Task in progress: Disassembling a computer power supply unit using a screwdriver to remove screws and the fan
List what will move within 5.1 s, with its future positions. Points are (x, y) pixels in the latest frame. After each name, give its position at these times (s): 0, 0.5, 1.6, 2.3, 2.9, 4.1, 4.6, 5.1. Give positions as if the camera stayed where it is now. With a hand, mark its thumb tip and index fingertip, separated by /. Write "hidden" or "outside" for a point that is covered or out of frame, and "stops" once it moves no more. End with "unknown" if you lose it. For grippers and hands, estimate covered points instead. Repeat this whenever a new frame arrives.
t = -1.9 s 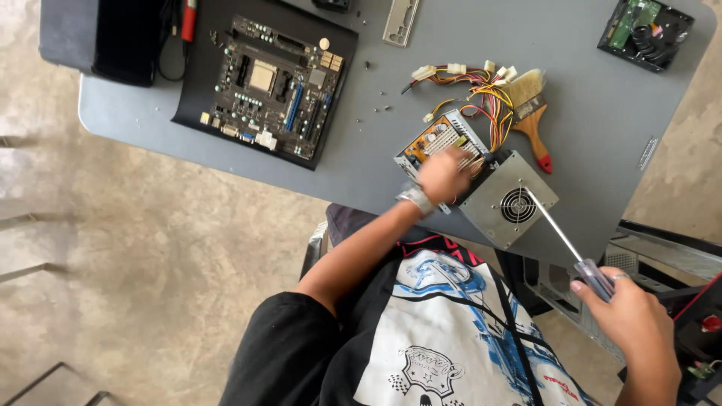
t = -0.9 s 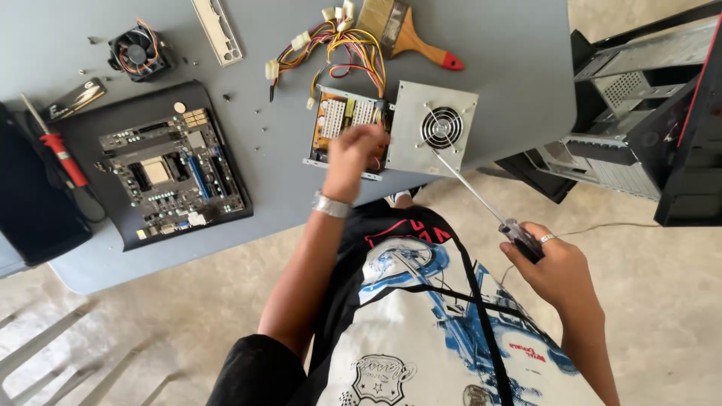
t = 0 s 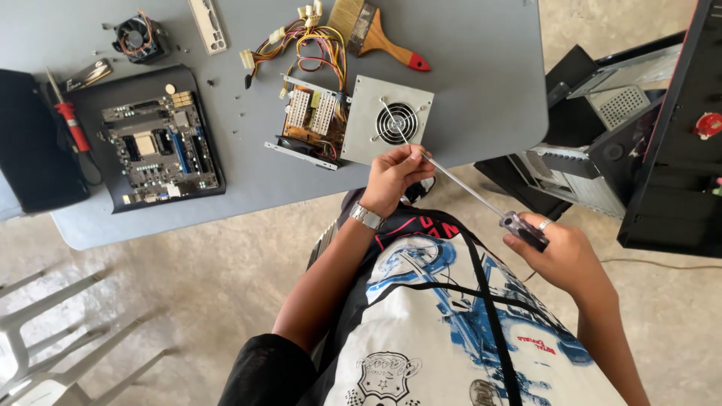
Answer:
screwdriver with clear purple handle: (493, 210) (479, 193) (436, 165) (369, 133) (406, 141) (429, 162) hidden hidden
left hand: (420, 153)/(425, 156) (398, 155)/(400, 138) (408, 153)/(409, 150) (406, 161)/(400, 141) (392, 161)/(390, 143) (419, 160)/(435, 150) (444, 155)/(458, 154) (506, 165)/(466, 166)
right hand: (509, 239)/(512, 229) (499, 224)/(508, 210) (471, 181)/(458, 167) (336, 133)/(342, 131) (398, 145)/(384, 140) (402, 149)/(420, 146) (415, 166)/(386, 132) (405, 159)/(412, 143)

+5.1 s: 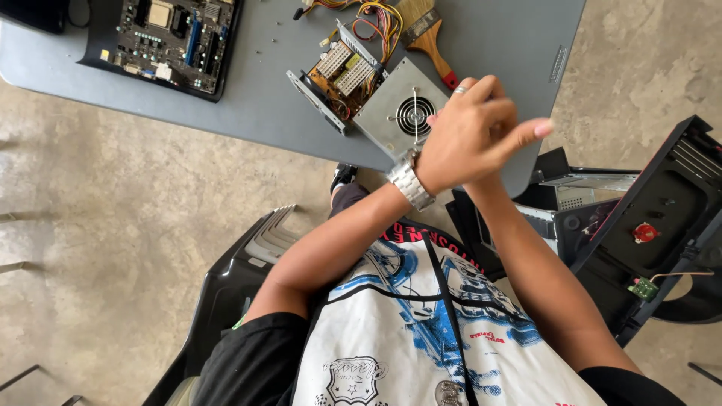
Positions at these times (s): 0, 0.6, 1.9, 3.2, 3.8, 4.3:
screwdriver with clear purple handle: hidden hidden hidden (478, 99) (464, 89) (464, 89)
gray power supply cover with fan grille: (405, 111) (405, 111) (405, 111) (405, 111) (405, 108) (397, 93)
left hand: (547, 133)/(498, 138) (533, 100)/(488, 132) (546, 110)/(502, 129) (350, 120)/(355, 115) (305, 65)/(309, 64) (304, 105)/(307, 92)
right hand: (430, 129)/(443, 119) (454, 137)/(464, 129) (442, 138)/(458, 135) (474, 111)/(494, 88) (428, 128)/(425, 130) (450, 109)/(447, 107)

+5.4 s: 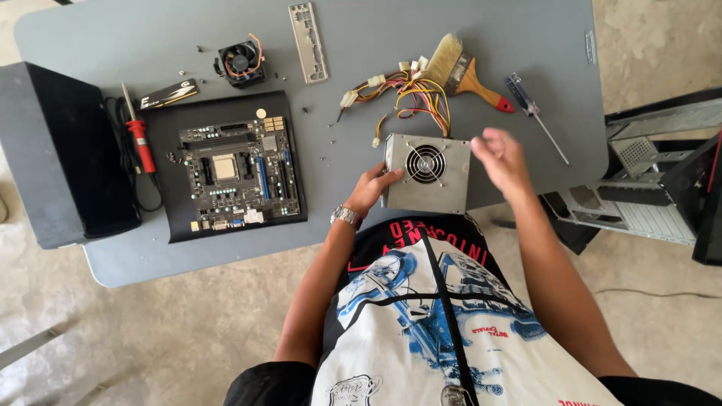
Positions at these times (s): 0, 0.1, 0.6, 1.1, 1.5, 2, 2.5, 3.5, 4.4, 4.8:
gray power supply cover with fan grille: (428, 174) (429, 178) (430, 174) (426, 175) (428, 171) (425, 174) (428, 171) (446, 176) (479, 177) (492, 171)
power supply base with circuit board and wires: (424, 178) (426, 182) (425, 177) (421, 177) (424, 174) (421, 176) (424, 174) (443, 176) (471, 171) (480, 169)
left hand: (406, 171)/(401, 169) (416, 173)/(401, 162) (408, 174)/(395, 160) (402, 172)/(390, 161) (405, 171)/(393, 160) (403, 170)/(392, 160) (404, 156)/(386, 159) (427, 176)/(407, 156) (456, 175)/(443, 160) (473, 172)/(451, 155)
right hand: (471, 141)/(482, 133) (454, 174)/(467, 173) (443, 174)/(458, 161) (439, 172)/(464, 154) (440, 169)/(463, 151) (439, 171)/(463, 152) (436, 169)/(452, 159) (469, 165)/(466, 147) (453, 160)/(438, 148) (471, 159)/(445, 150)

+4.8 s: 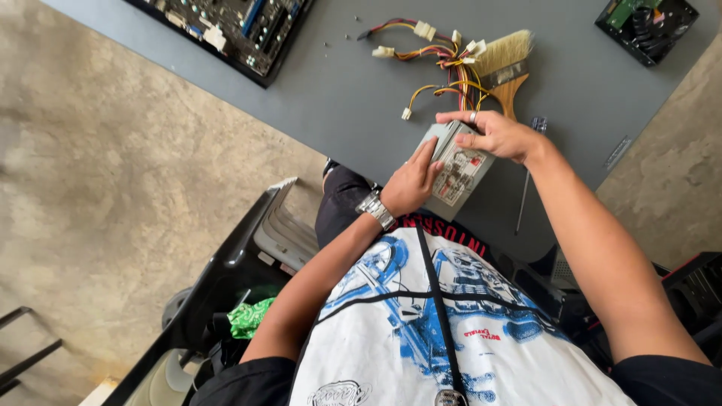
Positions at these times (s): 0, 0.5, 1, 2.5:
gray power supply cover with fan grille: (457, 169) (449, 167) (436, 159) (434, 154)
power supply base with circuit board and wires: (451, 168) (445, 167) (433, 159) (434, 156)
left hand: (443, 162)/(439, 135) (435, 164)/(429, 133) (427, 182)/(408, 149) (396, 163)/(394, 157)
right hand: (450, 146)/(437, 123) (439, 137)/(435, 122) (433, 126)/(432, 116) (502, 111)/(506, 110)

